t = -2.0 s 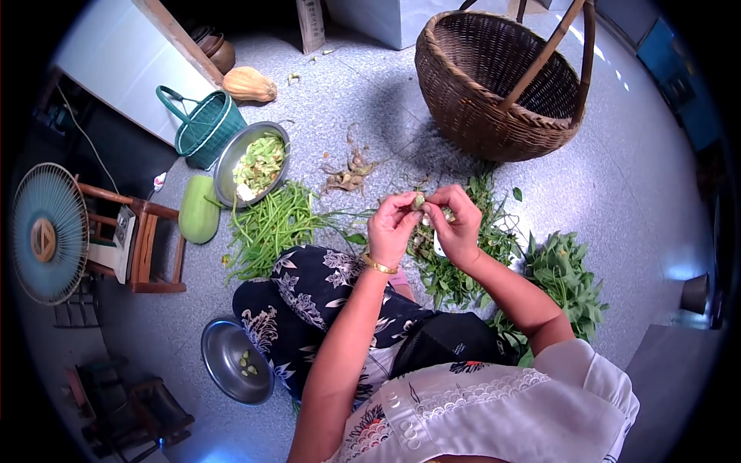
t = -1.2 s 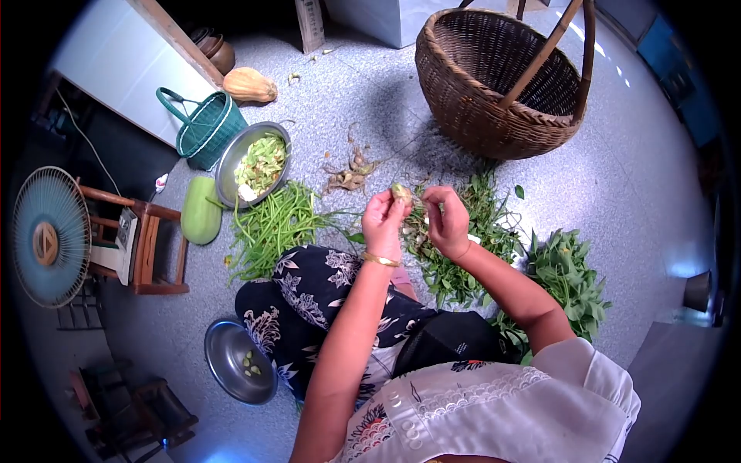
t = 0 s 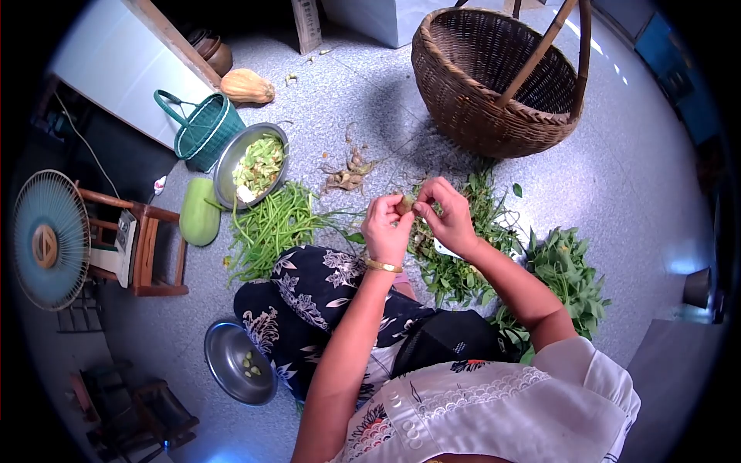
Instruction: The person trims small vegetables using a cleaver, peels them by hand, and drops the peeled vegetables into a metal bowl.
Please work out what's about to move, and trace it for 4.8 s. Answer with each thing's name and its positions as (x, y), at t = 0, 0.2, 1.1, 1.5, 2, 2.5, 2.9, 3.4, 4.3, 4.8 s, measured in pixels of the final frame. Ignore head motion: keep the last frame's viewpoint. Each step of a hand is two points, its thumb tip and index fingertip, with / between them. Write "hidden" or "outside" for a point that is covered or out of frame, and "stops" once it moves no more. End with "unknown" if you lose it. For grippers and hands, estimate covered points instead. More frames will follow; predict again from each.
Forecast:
left hand: (411, 210)/(401, 198) (410, 212)/(397, 202) (403, 200)/(411, 190) (401, 199)/(403, 186) (412, 205)/(408, 190) (409, 203)/(404, 189) (405, 201)/(404, 189) (399, 200)/(403, 188) (416, 207)/(412, 191) (416, 207)/(414, 192)

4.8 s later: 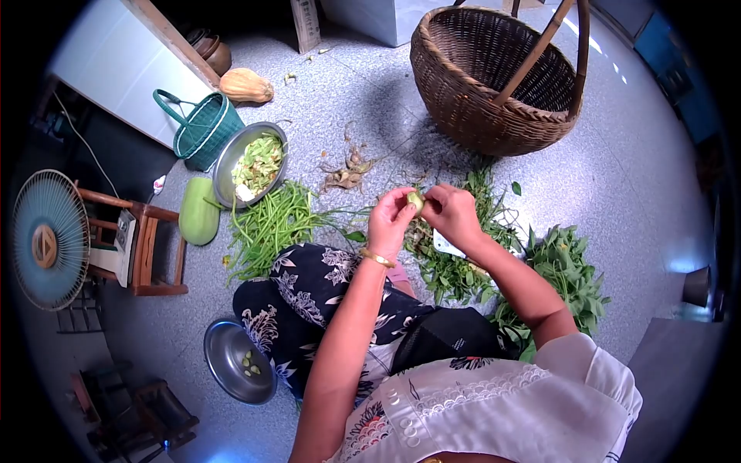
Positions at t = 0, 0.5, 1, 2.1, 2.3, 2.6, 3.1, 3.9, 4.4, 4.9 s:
small pale green shallot bulb: (415, 201) (408, 204) (409, 211) (393, 204) (303, 202) (199, 310) hidden hidden hidden hidden
bunch of unpeeled shallots: (347, 174) (347, 174) (347, 174) (347, 174) (347, 174) (347, 174) (347, 174) (352, 203) stops
left hand: (414, 205)/(413, 189) (412, 206)/(408, 190) (401, 199)/(408, 194) (378, 194)/(387, 188) (286, 198)/(291, 191) (191, 306)/(192, 301) (233, 367)/(236, 366) (231, 334)/(230, 329) (201, 247)/(201, 237) (382, 182)/(389, 165)
right hand: (429, 204)/(431, 199) (433, 203)/(433, 206) (434, 206)/(433, 214) (453, 205)/(450, 193) (443, 224)/(442, 220) (440, 238)/(441, 238) (392, 196)/(390, 194) (369, 212)/(365, 207) (386, 206)/(386, 197) (400, 195)/(400, 205)

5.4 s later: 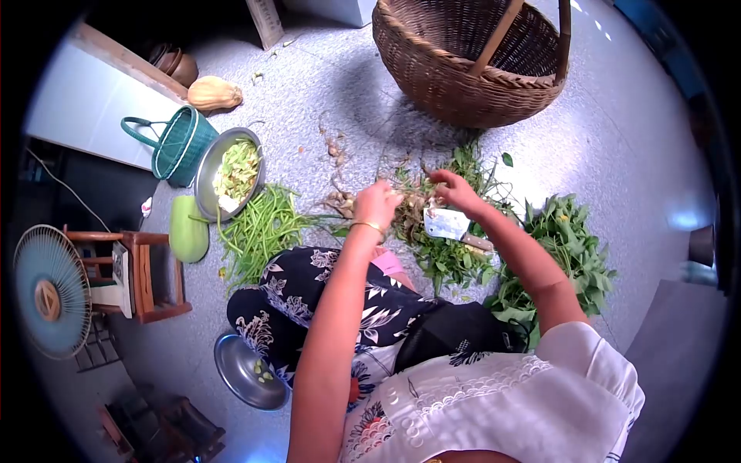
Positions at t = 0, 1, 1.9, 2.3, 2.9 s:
small brown-skinned shallot bulb: (395, 194) (377, 180) (396, 188) (396, 188) (388, 188)
steel cleaver with wooden handle: (448, 226) (461, 217) (388, 219) (388, 221) (436, 173)
left hand: (395, 196)/(386, 190) (381, 189)/(371, 174) (383, 191)/(390, 187) (384, 192)/(388, 187) (397, 197)/(386, 180)
right hand: (438, 195)/(431, 186) (470, 237)/(472, 222) (423, 219)/(411, 200) (420, 217)/(413, 197) (448, 204)/(443, 188)

